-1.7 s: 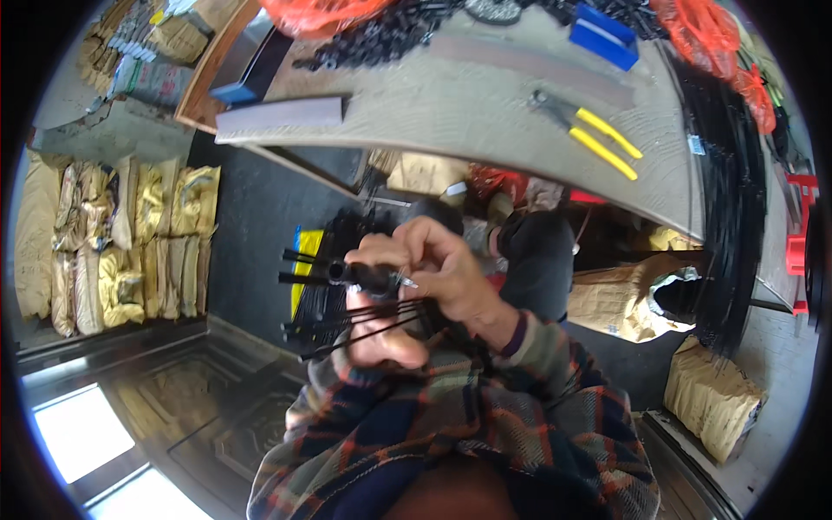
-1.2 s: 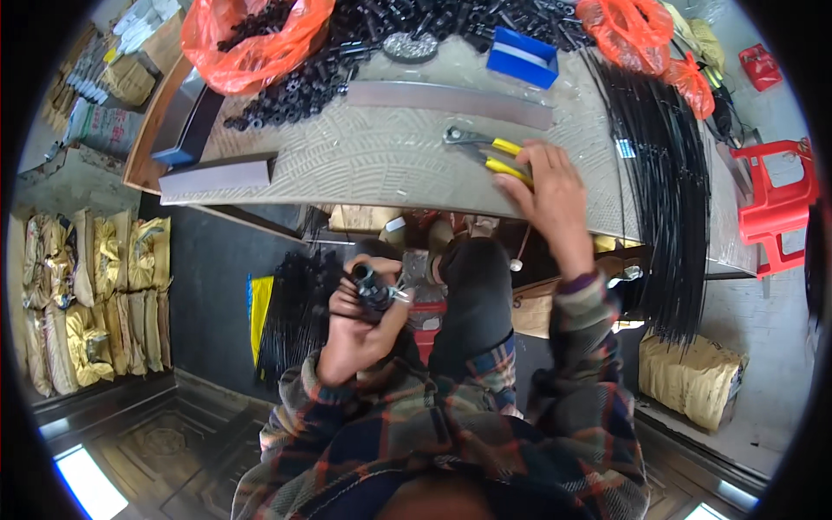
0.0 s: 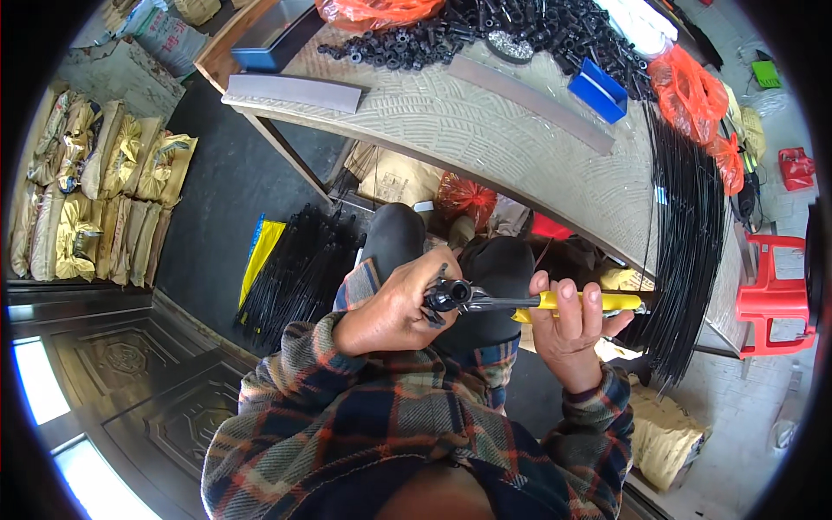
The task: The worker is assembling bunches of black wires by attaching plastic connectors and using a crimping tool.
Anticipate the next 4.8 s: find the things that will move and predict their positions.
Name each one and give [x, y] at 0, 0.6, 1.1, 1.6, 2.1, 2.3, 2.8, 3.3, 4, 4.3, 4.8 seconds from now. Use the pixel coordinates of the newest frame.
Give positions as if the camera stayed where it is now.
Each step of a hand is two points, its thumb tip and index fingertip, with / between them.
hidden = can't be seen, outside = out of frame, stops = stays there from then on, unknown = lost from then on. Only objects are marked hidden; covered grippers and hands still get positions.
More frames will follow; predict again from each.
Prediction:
yellow-handled crimping pliers: [536, 303] [525, 338] [519, 355] [514, 360] [516, 300] [505, 297] [519, 252] [511, 254] [503, 323] [511, 312] [491, 262]
bundle of black wire ribs with tubular connector: [439, 304] [439, 334] [417, 350] [430, 347] [422, 318] [420, 305] [371, 285] [368, 280] [368, 315] [362, 302] [366, 271]
left hand: [451, 302]/[452, 286] [448, 344]/[474, 294] [447, 374]/[478, 325] [449, 380]/[487, 330] [463, 350]/[469, 289] [460, 337]/[466, 270] [410, 284]/[403, 198] [412, 280]/[388, 182] [407, 350]/[435, 292] [393, 337]/[418, 283] [417, 298]/[412, 252]
right hand: [531, 285]/[547, 273] [546, 356]/[533, 339] [519, 384]/[510, 346] [534, 404]/[504, 367] [529, 326]/[518, 289] [510, 318]/[512, 297] [501, 259]/[488, 231] [486, 260]/[485, 237] [501, 350]/[487, 322] [496, 361]/[466, 305] [504, 289]/[493, 259]

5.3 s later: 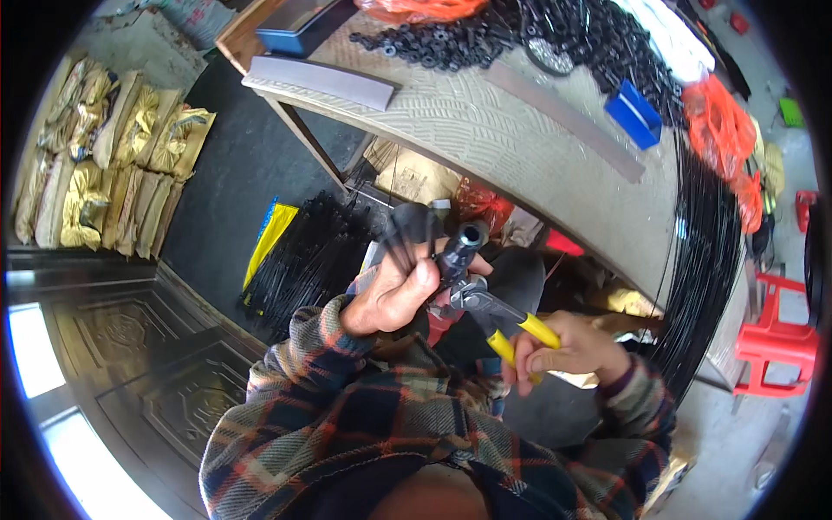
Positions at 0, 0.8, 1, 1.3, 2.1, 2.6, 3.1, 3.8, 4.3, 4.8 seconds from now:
yellow-handled crimping pliers: [511, 328] [480, 283] [474, 284] [470, 271] [556, 45] [569, 41] [551, 39] [583, 44] [548, 265] [558, 338]
bundle of black wire ribs with tubular connector: [435, 263] [393, 233] [387, 236] [398, 218] [436, 237] [413, 224] [404, 218] [394, 218] [429, 298] [453, 344]
left hand: [427, 268]/[471, 269] [383, 234]/[442, 236] [381, 244]/[433, 244] [378, 215]/[438, 216] [437, 231]/[468, 237] [414, 216]/[450, 221] [402, 211]/[442, 218] [394, 216]/[436, 209] [433, 307]/[467, 274] [454, 363]/[481, 334]
right hand: [525, 364]/[523, 370] [487, 315]/[490, 286] [475, 310]/[478, 268] [473, 295]/[482, 270] [558, 68]/[566, 67] [567, 59]/[571, 58] [552, 65]/[562, 62] [549, 79]/[550, 82] [464, 275]/[482, 262] [469, 347]/[486, 334]

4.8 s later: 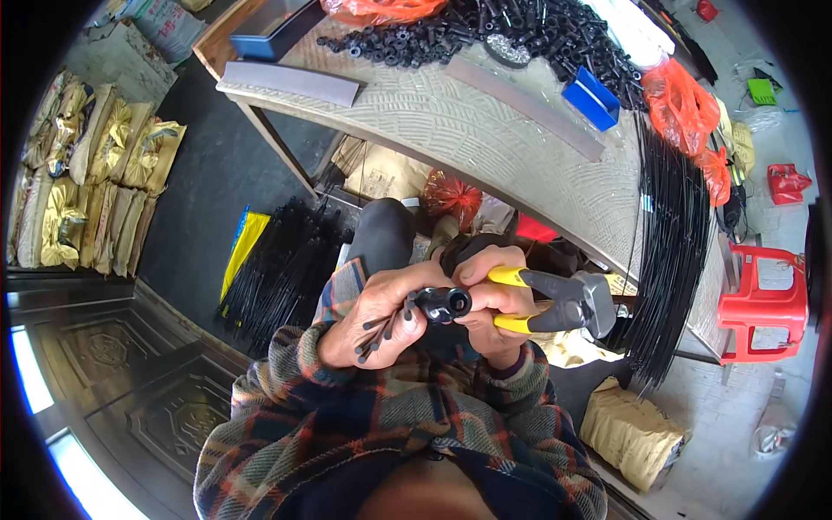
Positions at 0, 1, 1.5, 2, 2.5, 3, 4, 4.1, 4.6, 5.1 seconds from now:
yellow-handled crimping pliers: [526, 300] [518, 281] [505, 276] [498, 289] [477, 267] [458, 278] [477, 291] [480, 251] [531, 160] [531, 160]
bundle of black wire ribs with tubular connector: [424, 309] [404, 289] [397, 294] [353, 263] [373, 264] [362, 266] [375, 276] [373, 240] [329, 218] [437, 269]
left hand: [425, 321]/[451, 303] [413, 303]/[438, 276] [415, 316]/[429, 276] [357, 270]/[404, 249] [380, 275]/[414, 252] [374, 270]/[405, 240] [372, 278]/[414, 272] [389, 247]/[415, 241] [228, 193]/[277, 171] [457, 302]/[455, 228]
right hand: [441, 317]/[456, 303] [426, 302]/[441, 286] [422, 293]/[432, 282] [510, 294]/[503, 278] [513, 267]/[496, 230] [489, 289]/[481, 264] [493, 319]/[493, 293] [494, 274]/[504, 243] [422, 306]/[423, 267] [404, 273]/[410, 266]

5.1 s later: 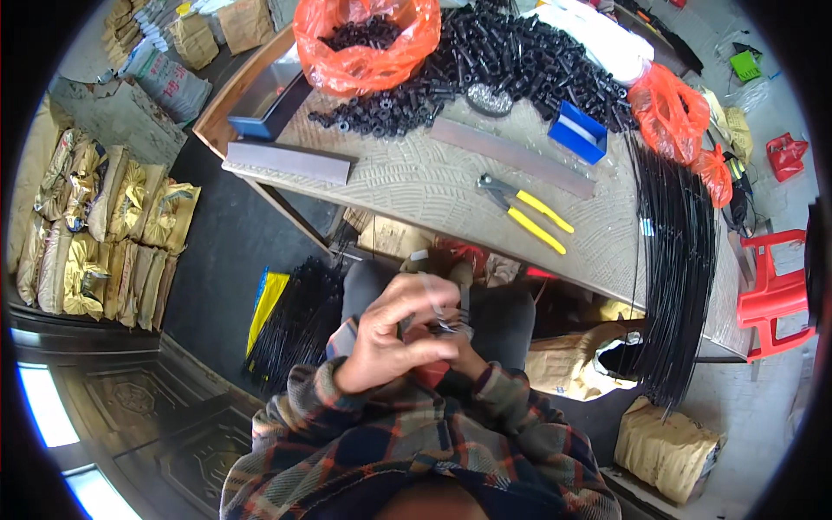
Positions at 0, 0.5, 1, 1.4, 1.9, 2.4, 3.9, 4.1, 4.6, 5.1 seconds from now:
bundle of black wire ribs with tubular connector: [439, 328] [464, 317] [461, 296] [414, 283] [423, 298] [457, 253] [482, 246] [482, 248] [468, 254] [440, 297]
black plastic ring connector: hidden hidden hidden hidden hidden [463, 209] [496, 230] [497, 235] [485, 246] [446, 286]
left hand: [455, 361]/[447, 293] [450, 329]/[452, 309] [441, 299]/[439, 289] [430, 294]/[424, 273] [447, 311]/[449, 291] [475, 267]/[467, 241] [482, 254]/[483, 237] [482, 263]/[480, 237] [479, 269]/[473, 239] [446, 303]/[444, 273]
right hand: [412, 331]/[417, 324] [468, 335]/[451, 301] [439, 301]/[464, 291] [443, 139]/[440, 130] [423, 111]/[435, 102] [485, 212]/[474, 190] [502, 242]/[504, 225] [500, 242]/[507, 232] [479, 265]/[489, 224] [447, 316]/[463, 300]

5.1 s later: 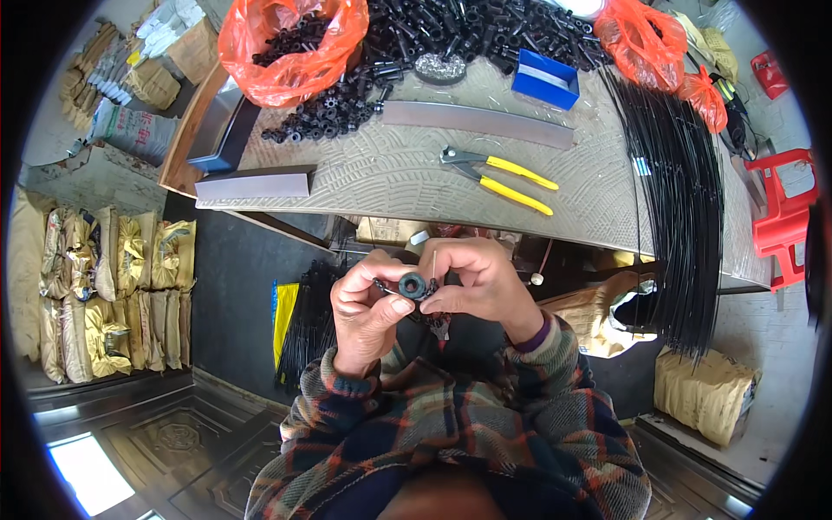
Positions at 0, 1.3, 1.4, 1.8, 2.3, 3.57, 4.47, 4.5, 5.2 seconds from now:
bundle of black wire ribs with tubular connector: [408, 298] [374, 319] [379, 317] [387, 311] [417, 262] [510, 368] [427, 293] [428, 291] [424, 283]
black plastic ring connector: [412, 285] [381, 311] [390, 311] [397, 307] [428, 252] [539, 359] [444, 285] [445, 283] [437, 272]
left hand: [413, 304]/[406, 273] [376, 327]/[381, 306] [382, 322]/[385, 303] [395, 321]/[392, 298] [428, 274]/[420, 248] [536, 405]/[527, 342] [442, 312]/[433, 282] [441, 309]/[433, 280] [433, 299]/[423, 259]
right hand: [421, 313]/[436, 294] [394, 332]/[402, 297] [395, 328]/[407, 292] [407, 316]/[412, 292] [431, 281]/[440, 244] [501, 365]/[542, 327] [442, 311]/[448, 277] [441, 310]/[447, 275] [437, 303]/[445, 266]

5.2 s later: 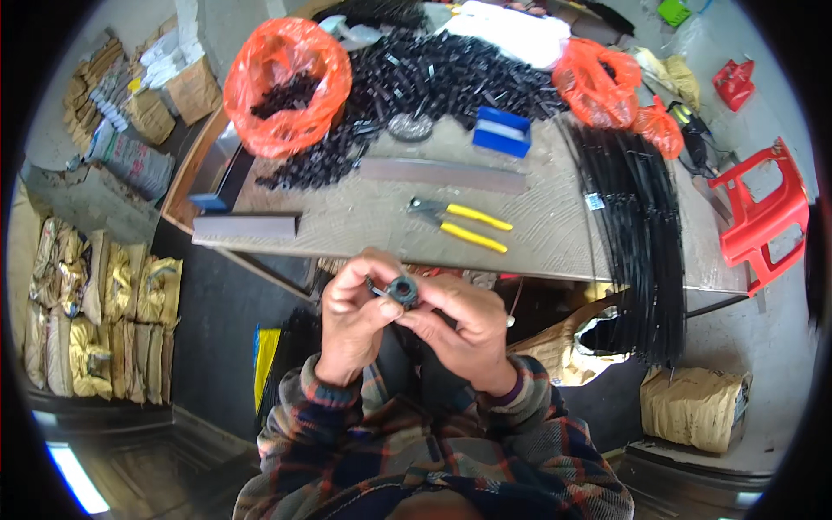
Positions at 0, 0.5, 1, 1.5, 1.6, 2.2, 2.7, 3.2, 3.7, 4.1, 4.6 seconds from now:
bundle of black wire ribs with tubular connector: [393, 298] [397, 313] [403, 291] [409, 303] [409, 304] [409, 303] [422, 286] [414, 309] [412, 297] [396, 285] [387, 291]
black plastic ring connector: [403, 289] [409, 309] [415, 281] [420, 296] [422, 298] [423, 296] [436, 277] [431, 300] [425, 288] [394, 267] [375, 282]
left hand: [398, 305]/[392, 281] [403, 332]/[388, 280] [411, 297]/[389, 261] [417, 314]/[398, 273] [418, 313]/[399, 270] [416, 311]/[400, 270] [424, 287]/[415, 254] [423, 316]/[432, 271] [419, 307]/[380, 267] [376, 284]/[365, 251] [391, 306]/[363, 261]
right hand: [404, 316]/[409, 284] [405, 330]/[411, 301] [411, 309]/[415, 277] [414, 327]/[419, 291] [414, 328]/[417, 289] [412, 329]/[417, 280] [423, 306]/[439, 285] [418, 328]/[432, 301] [411, 319]/[428, 295] [390, 293]/[406, 277] [381, 301]/[395, 288]

